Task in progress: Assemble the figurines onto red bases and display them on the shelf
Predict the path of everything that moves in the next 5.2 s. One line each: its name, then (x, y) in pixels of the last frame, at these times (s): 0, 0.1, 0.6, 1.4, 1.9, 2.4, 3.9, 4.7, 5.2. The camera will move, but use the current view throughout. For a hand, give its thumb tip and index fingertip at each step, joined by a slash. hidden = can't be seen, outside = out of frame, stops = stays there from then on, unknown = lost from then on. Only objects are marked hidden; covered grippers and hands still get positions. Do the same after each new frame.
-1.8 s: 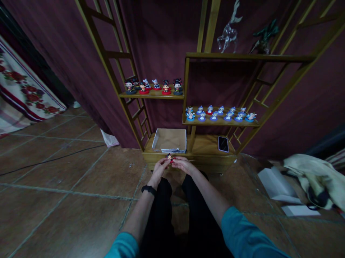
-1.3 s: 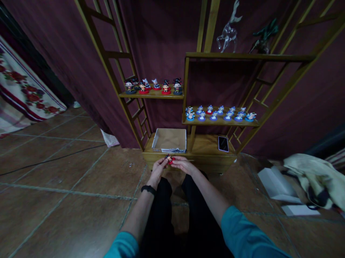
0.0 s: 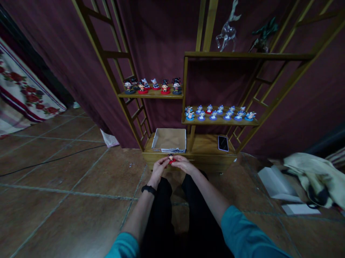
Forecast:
right hand: (173, 165)/(172, 159) (173, 165)/(173, 158) (174, 164)/(174, 158) (173, 165)/(174, 158) (174, 159)/(173, 158) (175, 157)/(173, 158) (177, 154)/(175, 155) (177, 153)/(176, 152) (175, 155)/(174, 152)

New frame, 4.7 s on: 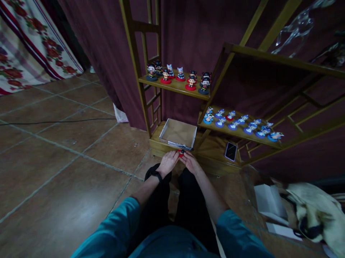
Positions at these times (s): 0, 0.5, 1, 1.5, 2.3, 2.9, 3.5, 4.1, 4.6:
small figurine with red base: (181, 153) (179, 153) (178, 153) (179, 154) (181, 150) (182, 146) (185, 139) (177, 117) (176, 108)
left hand: (179, 159)/(181, 154) (176, 159)/(180, 154) (178, 156)/(178, 153) (177, 155)/(176, 152) (179, 154)/(179, 150) (180, 152)/(180, 147) (184, 147)/(181, 138) (176, 127)/(176, 117) (175, 117)/(175, 107)
right hand: (185, 154)/(184, 152) (183, 156)/(182, 152) (182, 155)/(181, 152) (181, 157)/(180, 151) (184, 155)/(183, 152) (183, 154)/(186, 147) (188, 147)/(187, 140) (179, 127)/(182, 119) (180, 118)/(182, 110)

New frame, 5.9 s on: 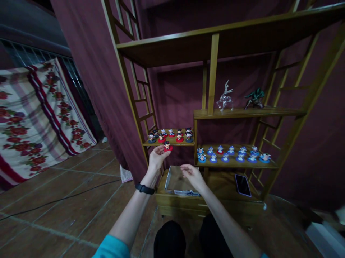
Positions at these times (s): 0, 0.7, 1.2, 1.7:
small figurine with red base: (167, 146) (171, 139) stops
left hand: (171, 152)/(165, 147) (173, 144)/(169, 141) (173, 143)/(169, 140) (174, 141)/(169, 137)
right hand: (183, 171)/(181, 167) (196, 195)/(194, 194) (199, 202)/(198, 202) (201, 205)/(199, 206)

